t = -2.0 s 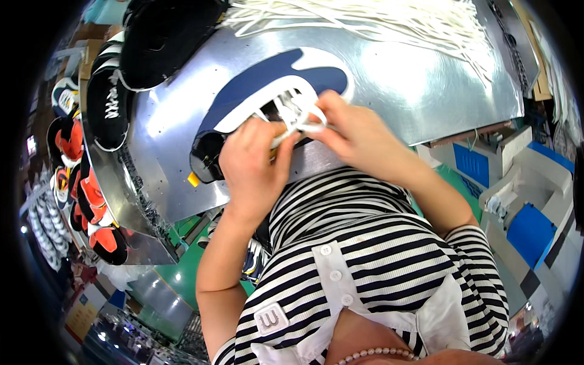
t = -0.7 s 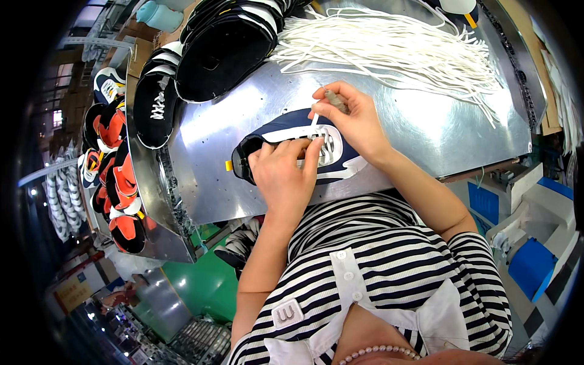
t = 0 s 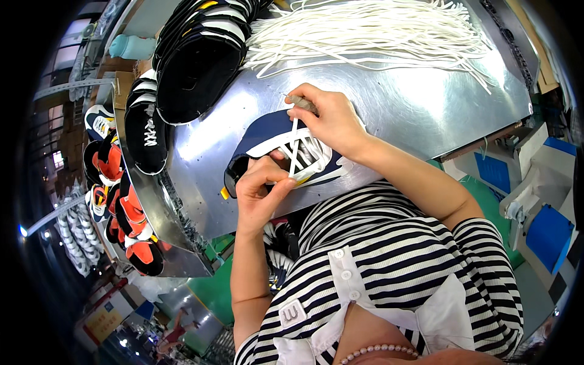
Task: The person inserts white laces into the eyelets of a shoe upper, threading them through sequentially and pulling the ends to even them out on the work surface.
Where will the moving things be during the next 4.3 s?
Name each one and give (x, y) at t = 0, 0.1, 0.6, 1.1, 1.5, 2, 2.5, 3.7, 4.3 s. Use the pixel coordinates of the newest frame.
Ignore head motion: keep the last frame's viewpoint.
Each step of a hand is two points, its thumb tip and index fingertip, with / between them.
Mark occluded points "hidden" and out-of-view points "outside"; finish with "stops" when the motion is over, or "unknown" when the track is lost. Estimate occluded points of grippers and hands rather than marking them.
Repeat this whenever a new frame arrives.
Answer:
navy and white shoe upper: (290, 151) (289, 150) (295, 147) (298, 152) (289, 154) (291, 149) (287, 150) (288, 143) (302, 133)
white shoelace: (299, 149) (299, 147) (302, 135) (308, 155) (313, 158) (316, 151) (314, 159) (304, 152) (295, 147)
small lacing awl: (304, 104) (306, 104) (297, 15) (319, 112) (320, 128) (336, 131) hidden hidden (327, 229)
left hand: (296, 180)/(291, 179) (297, 168)/(291, 173) (305, 164)/(273, 127) (288, 148)/(261, 126) (302, 145)/(275, 130) (307, 143)/(274, 134) (302, 153)/(275, 143) (286, 154)/(265, 128) (282, 133)/(267, 120)
right hand: (290, 112)/(291, 102) (291, 112)/(290, 102) (272, 29)/(273, 21) (301, 128)/(299, 121) (304, 137)/(304, 120) (325, 135)/(326, 126) (316, 145)/(315, 132) (316, 138)/(294, 132) (313, 226)/(309, 227)

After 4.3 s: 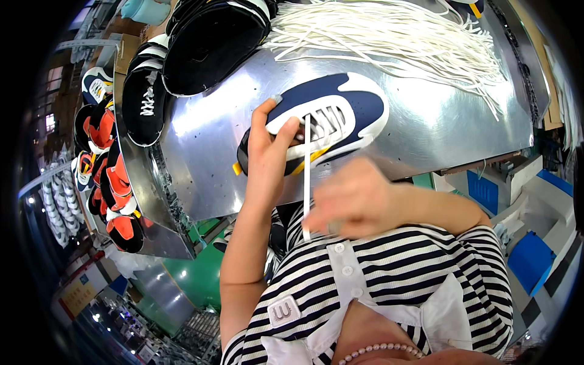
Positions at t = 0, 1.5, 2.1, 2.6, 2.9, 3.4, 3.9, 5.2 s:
navy and white shoe upper: (315, 123) (305, 128) (320, 120) (315, 118) (316, 117) (321, 121) (327, 130) (345, 169)
white shoelace: (312, 137) (319, 128) (332, 124) (331, 118) (335, 119) (333, 120) (334, 131) (354, 183)
small lacing awl: (334, 226) (346, 79) (359, 144) (350, 137) (363, 146) hidden hidden hidden
left hand: (296, 120)/(280, 103) (307, 144)/(271, 111) (322, 150)/(309, 137) (331, 149)/(314, 137) (329, 148)/(314, 134) (328, 152)/(323, 140) (332, 165)/(330, 150) (315, 217)/(318, 201)
right hand: (319, 221)/(315, 222) (329, 84)/(329, 77) (337, 148)/(338, 150) (329, 142)/(338, 145) (345, 152)/(352, 139) (348, 151)/(356, 146) (337, 147)/(342, 143) (386, 175)/(368, 159)

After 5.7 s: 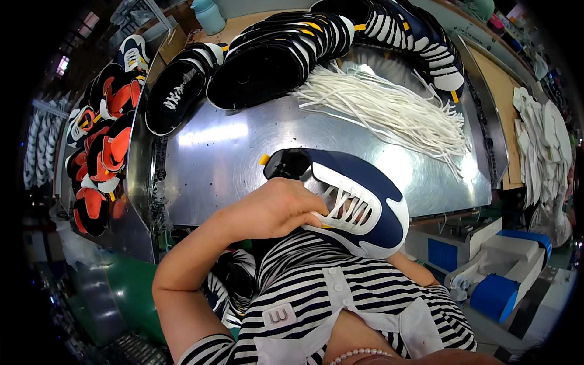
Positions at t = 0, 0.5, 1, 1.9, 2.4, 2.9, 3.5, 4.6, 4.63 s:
navy and white shoe upper: (339, 201) (322, 193) (314, 188) (310, 190) (309, 187) (283, 185) (188, 70) stops
navy and white shoe upper: (255, 73) (255, 73) (255, 73) (255, 73) (255, 73) (255, 73) (255, 73) (266, 155) (266, 156)
white shoelace: (347, 206) (332, 198) (322, 199) (321, 198) (318, 187) (311, 196) (189, 78) (192, 74) (192, 74)
small lacing awl: hidden hidden (345, 193) (348, 204) hidden hidden hidden (317, 148) (312, 146)
left hand: (316, 226)/(319, 214) (301, 211)/(305, 202) (303, 207)/(304, 199) (293, 211)/(297, 188) (291, 234)/(284, 217) (288, 205)/(291, 187) (209, 79)/(204, 68) (264, 157)/(255, 156) (264, 155)/(258, 161)
right hand: (365, 223)/(352, 208) (369, 192)/(358, 187) (335, 196)/(341, 190) (338, 203)/(340, 199) (330, 216)/(330, 209) (318, 225)/(318, 219) (331, 108)/(328, 102) (301, 151)/(298, 154) (296, 151)/(294, 153)

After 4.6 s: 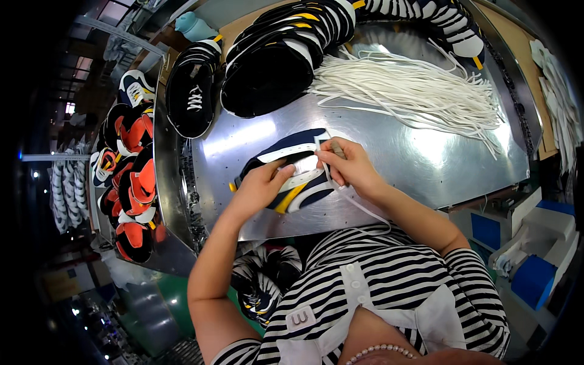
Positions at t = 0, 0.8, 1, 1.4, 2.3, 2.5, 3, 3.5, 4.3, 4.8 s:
navy and white shoe upper: (290, 171) (299, 175) (300, 177) (293, 179) (314, 171) (306, 163) (305, 148) (311, 175) (312, 171) (319, 172)
white shoelace: (339, 187) (351, 191) (343, 191) (339, 196) (320, 187) (323, 183) (333, 170) (364, 195) (331, 164) (331, 169)
small lacing awl: (337, 149) (343, 166) (346, 175) (339, 175) hidden hidden (354, 196) (382, 176) hidden hidden
left hand: (289, 165)/(285, 170) (316, 167)/(318, 162) (316, 171)/(318, 167) (313, 173)/(315, 170) (293, 165)/(284, 172) (305, 186)/(307, 172) (308, 175)/(304, 165) (320, 193)/(315, 180) (330, 176)/(325, 174) (331, 186)/(329, 174)
right hand: (321, 157)/(320, 159) (329, 173)/(335, 159) (338, 179)/(340, 169) (337, 179)/(334, 173) (333, 159)/(340, 135) (349, 128)/(355, 120) (344, 210)/(359, 210) (364, 187)/(362, 181) (356, 172)/(357, 168) (344, 184)/(350, 176)

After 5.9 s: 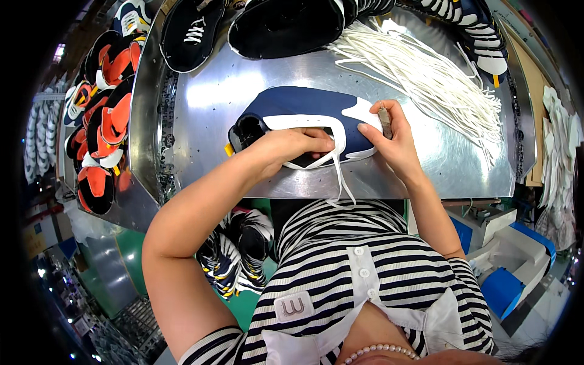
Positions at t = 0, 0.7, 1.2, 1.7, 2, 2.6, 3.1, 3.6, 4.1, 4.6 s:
navy and white shoe upper: (306, 126) (341, 120) (349, 129) (376, 129) (376, 129) (368, 125) (346, 133) (347, 136) (342, 132) (352, 134)
white shoelace: (338, 164) (300, 126) (380, 141) (382, 134) (383, 145) (367, 139) (359, 147) (368, 157) (363, 156) (359, 124)
small lacing awl: (385, 121) (416, 125) (422, 118) (429, 111) (439, 137) (380, 124) (373, 128) (384, 145) hidden hidden
left hand: (332, 143)/(331, 147) (216, 112)/(214, 110) (330, 144)/(337, 138) (344, 110)/(348, 107) (365, 116)/(365, 113) (349, 119)/(348, 103) (353, 125)/(344, 135) (351, 137)/(345, 130) (345, 141)/(345, 139) (287, 163)/(270, 160)
right hand: (360, 126)/(371, 114) (395, 123)/(398, 119) (409, 119)/(413, 116) (418, 121)/(406, 101) (417, 143)/(406, 125) (362, 127)/(362, 118) (361, 131)/(369, 115) (379, 142)/(380, 140) (378, 130)/(380, 119) (366, 110)/(370, 100)

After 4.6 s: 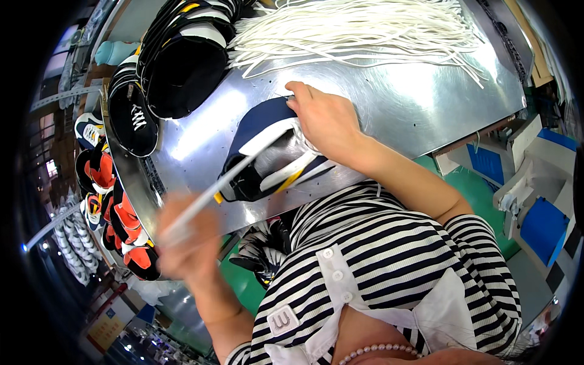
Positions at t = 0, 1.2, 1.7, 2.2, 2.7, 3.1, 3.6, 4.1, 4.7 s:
navy and white shoe upper: (278, 148) (274, 148) (269, 158) (267, 175) (266, 164) (268, 154) (280, 148) (274, 137) (199, 136)
white shoelace: (255, 153) (287, 144) (298, 171) (296, 165) (294, 164) (302, 157) (311, 149) (304, 133) (256, 117)
small lacing awl: hidden hidden hidden (293, 131) (303, 149) (318, 141) (337, 132) (340, 149) (304, 113)
left hand: (196, 242)/(192, 240) (297, 171)/(287, 164) (298, 177)/(281, 181) (296, 174)/(249, 148) (277, 159)/(255, 155) (279, 166)/(259, 151) (279, 147)/(258, 134) (294, 159)/(280, 146) (249, 145)/(237, 141)
right hand: (291, 106)/(290, 92) (299, 158)/(303, 144) (298, 161)/(288, 153) (275, 145)/(270, 141) (293, 156)/(293, 143) (284, 159)/(281, 148) (330, 142)/(334, 128) (336, 161)/(333, 153) (279, 129)/(282, 117)

